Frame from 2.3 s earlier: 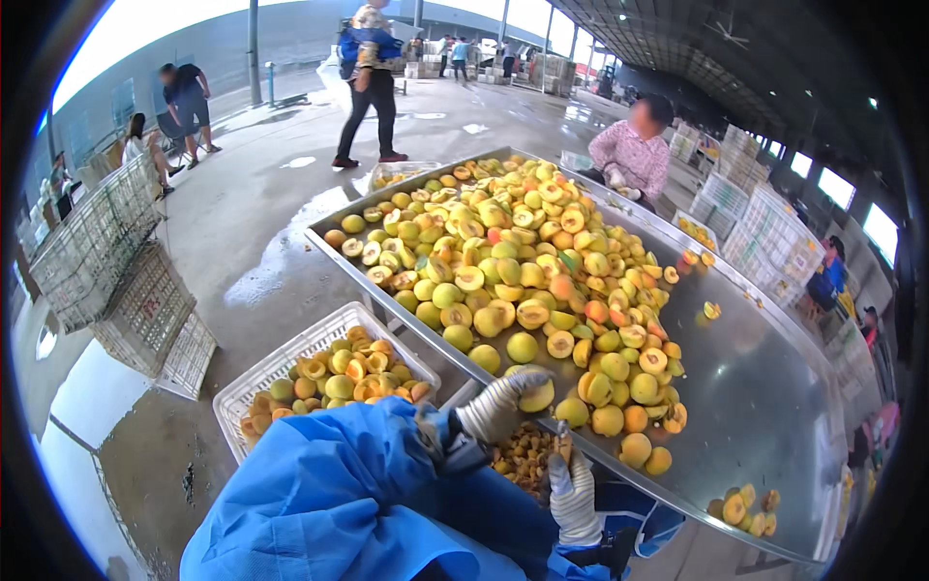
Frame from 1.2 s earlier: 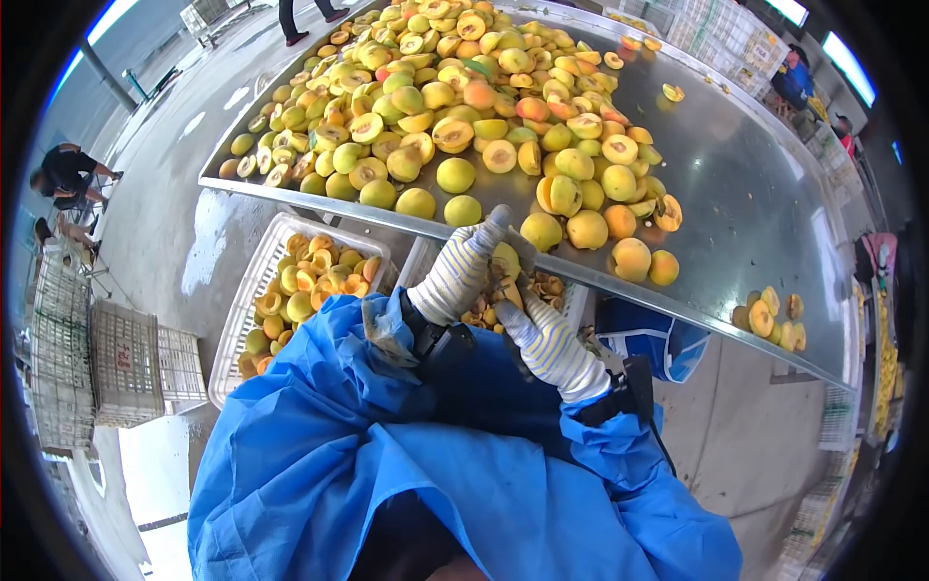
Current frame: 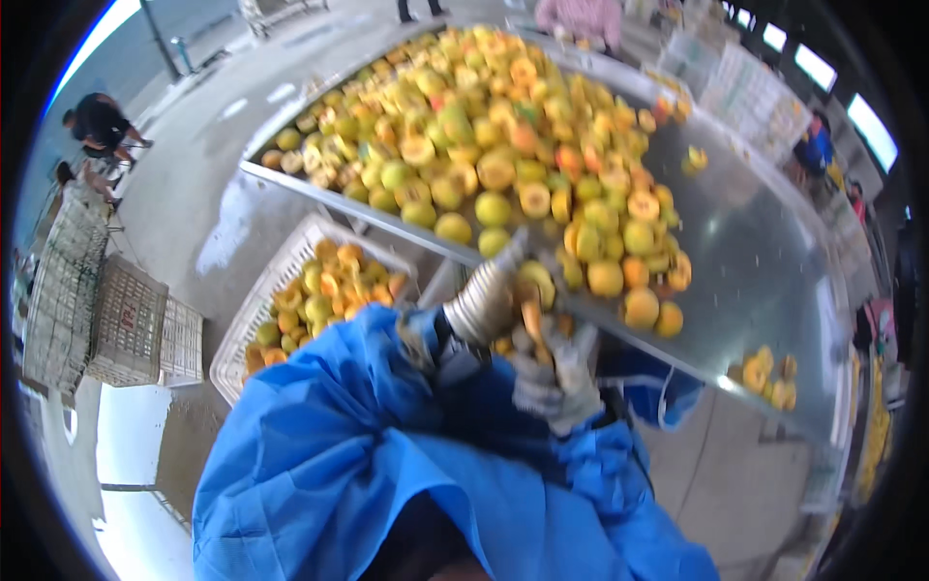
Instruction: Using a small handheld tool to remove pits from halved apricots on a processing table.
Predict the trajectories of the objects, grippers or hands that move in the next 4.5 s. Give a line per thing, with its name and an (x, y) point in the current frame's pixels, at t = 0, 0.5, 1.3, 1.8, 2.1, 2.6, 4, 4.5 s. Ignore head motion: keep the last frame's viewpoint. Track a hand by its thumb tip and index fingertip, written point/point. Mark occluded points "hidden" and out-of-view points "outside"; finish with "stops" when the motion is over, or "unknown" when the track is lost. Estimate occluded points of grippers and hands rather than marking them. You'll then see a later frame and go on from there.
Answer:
wooden-handled pitting tool: (533, 320) (532, 319) (544, 347) (547, 349) (573, 316) (562, 310) (550, 329) (544, 325)
yellow-green apricot half: (588, 241) (588, 241) (588, 241) (594, 247) (560, 240) (550, 285) (562, 297) (552, 294)
left hand: (516, 231)/(554, 270) (520, 232)/(559, 273) (437, 253)/(436, 233) (586, 261)/(599, 231) (544, 212)/(566, 213) (535, 241)/(567, 260) (556, 262)/(566, 279) (546, 253)/(566, 270)
right hand: (548, 317)/(524, 343) (554, 318)/(525, 352) (540, 361)/(551, 331) (543, 362)/(559, 352) (559, 336)/(562, 311) (555, 325)/(572, 305) (566, 320)/(539, 352) (563, 321)/(534, 348)

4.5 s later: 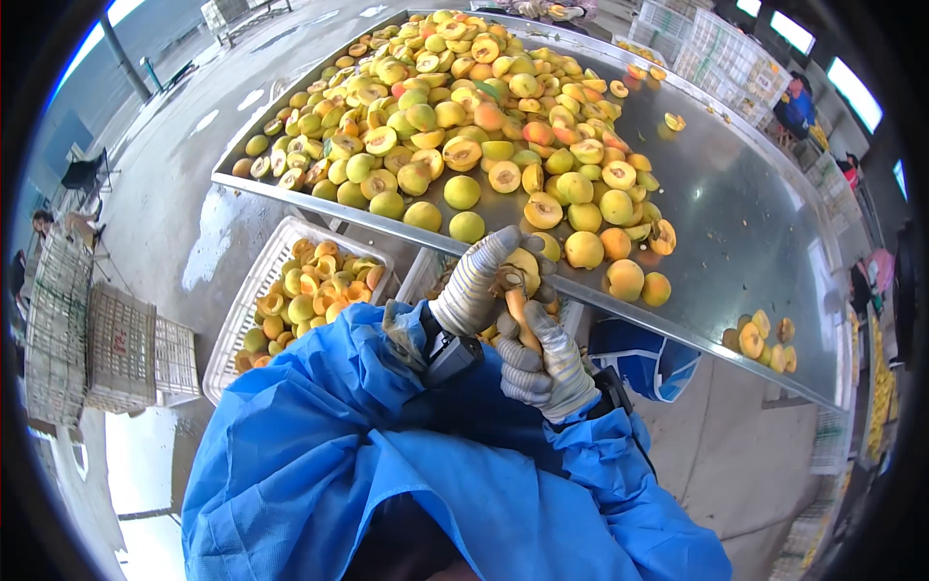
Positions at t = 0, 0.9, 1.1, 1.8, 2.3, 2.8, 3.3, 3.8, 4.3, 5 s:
wooden-handled pitting tool: (517, 305) (587, 278) (601, 275) (600, 270) (555, 275) (545, 291) (541, 296) (572, 289) (556, 285) (536, 285)
yellow-orange apricot half: (543, 211) (543, 211) (543, 211) (560, 217) (546, 249) (550, 252) (547, 257) (403, 273) hidden hidden
green apricot half: (462, 192) (462, 192) (462, 192) (462, 192) (462, 192) (462, 192) (462, 192) (462, 192) (466, 189) (516, 263)
left hand: (510, 228)/(537, 243) (356, 248)/(349, 234) (352, 224)/(345, 211) (572, 204)/(569, 200) (531, 205)/(556, 220) (533, 211)/(560, 231) (530, 203)/(570, 238) (437, 284)/(430, 276) (474, 193)/(469, 166) (507, 220)/(531, 248)
right hand: (537, 298)/(509, 330) (580, 294)/(572, 297) (592, 290)/(583, 296) (591, 286)/(582, 288) (544, 292)/(562, 277) (554, 285)/(530, 316) (566, 289)/(529, 320) (572, 305)/(559, 312) (549, 303)/(543, 298) (526, 304)/(540, 284)

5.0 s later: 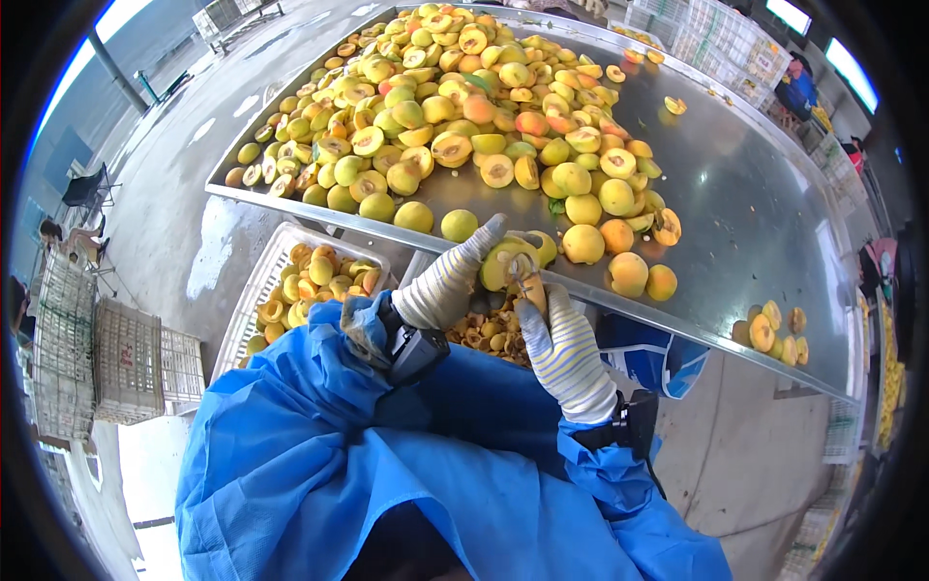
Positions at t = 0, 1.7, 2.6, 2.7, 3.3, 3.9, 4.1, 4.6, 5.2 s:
wooden-handled pitting tool: (531, 286) (541, 285) (509, 293) (508, 292) (521, 284) (507, 298) (503, 302) stops
green apricot half: (508, 264) (466, 245) (491, 269) (492, 269) (484, 263) (494, 274) (492, 276) (500, 274) (501, 276)
left hand: (496, 219)/(526, 246) (444, 202)/(473, 206) (482, 235)/(503, 238) (486, 238)/(504, 240) (467, 222)/(493, 226) (483, 238)/(510, 242) (474, 238)/(502, 242) (504, 245)/(521, 260) (510, 252)/(519, 263)
right hand: (521, 307)/(536, 284) (534, 306)/(553, 288) (491, 313)/(516, 298) (487, 313)/(512, 297) (502, 308)/(526, 285) (487, 323)/(513, 298) (486, 330)/(509, 301) (487, 327)/(486, 321) (486, 328)/(486, 322)

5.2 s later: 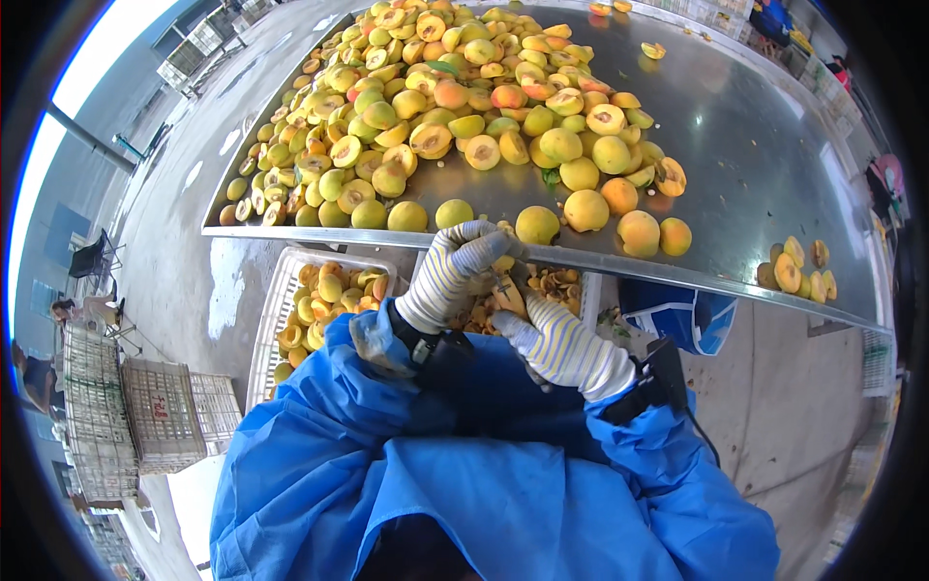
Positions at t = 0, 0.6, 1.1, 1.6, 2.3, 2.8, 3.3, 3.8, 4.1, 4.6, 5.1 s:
wooden-handled pitting tool: (508, 293) (500, 301) (494, 298) (513, 280) (517, 296) (525, 295) (557, 314) (564, 300) (570, 310) (569, 308) (563, 321)
green apricot half: (498, 263) (497, 271) (493, 270) (504, 249) (526, 257) (512, 244) hidden hidden hidden hidden hidden
left hand: (504, 236)/(516, 245) (504, 234)/(518, 250) (500, 223)/(517, 243) (482, 209)/(525, 212) (510, 222)/(541, 228) (482, 209)/(511, 215) (281, 308)/(281, 301) (399, 295)/(388, 267) (377, 315)/(365, 289) (323, 352)/(318, 330) (394, 277)/(373, 256)
right hand: (495, 318)/(495, 311) (491, 313)/(486, 328) (484, 311)/(485, 327) (506, 291)/(505, 318) (526, 296)/(497, 315) (510, 313)/(514, 285) (552, 327)/(547, 288) (565, 312)/(570, 285) (568, 323)/(578, 302) (571, 327)/(571, 303) (565, 331)/(563, 310)

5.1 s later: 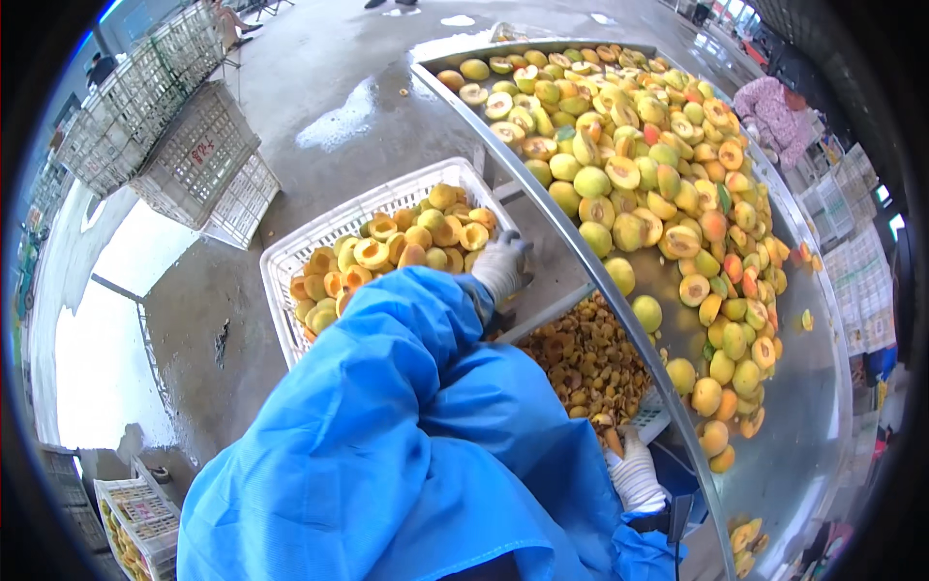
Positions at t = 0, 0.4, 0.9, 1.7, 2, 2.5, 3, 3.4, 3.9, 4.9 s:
wooden-handled pitting tool: (611, 439) (614, 439) (617, 449) (622, 438) (619, 438) (617, 439) (613, 417) (629, 418) (632, 436) (685, 405)
left hand: (527, 280)/(526, 246) (415, 289)/(426, 269) (328, 277)/(321, 263) (343, 275)/(333, 257) (414, 243)/(418, 220) (477, 231)/(477, 199) (479, 220)/(476, 200) (624, 390)/(652, 370) (636, 395)/(662, 385) (696, 317)/(704, 335)
right hand: (607, 448)/(616, 431) (605, 448)/(613, 433) (609, 457)/(614, 444) (612, 448)/(618, 431) (614, 451)/(620, 432) (610, 451)/(616, 435) (606, 429)/(621, 403) (619, 430)/(637, 406) (627, 444)/(638, 424) (674, 418)/(686, 403)

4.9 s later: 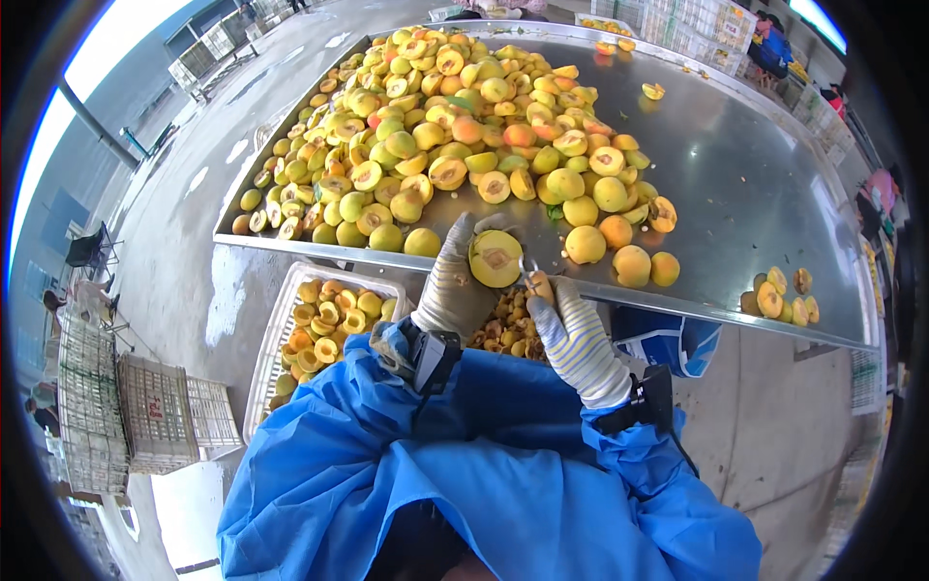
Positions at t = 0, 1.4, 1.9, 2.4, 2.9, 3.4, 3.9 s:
wooden-handled pitting tool: (539, 283) (515, 310) (510, 315) (513, 325) (530, 320) (536, 331) (539, 328)
yellow apricot half: (495, 259) (506, 289) (506, 288) (516, 291) (476, 269) hidden hidden
green apricot half: (466, 245) (466, 245) (466, 245) (466, 245) (466, 245) (466, 245) (471, 223)
left hand: (472, 222)/(505, 220) (493, 241)/(508, 255) (498, 244)/(513, 258) (506, 243)/(527, 268) (454, 221)/(474, 238) (359, 284)/(351, 268) (481, 239)/(474, 216)
right hand: (535, 303)/(541, 280) (504, 327)/(511, 294) (504, 326)/(506, 315) (521, 315)/(505, 352) (541, 325)/(523, 353) (537, 348)/(545, 311) (531, 343)/(544, 315)

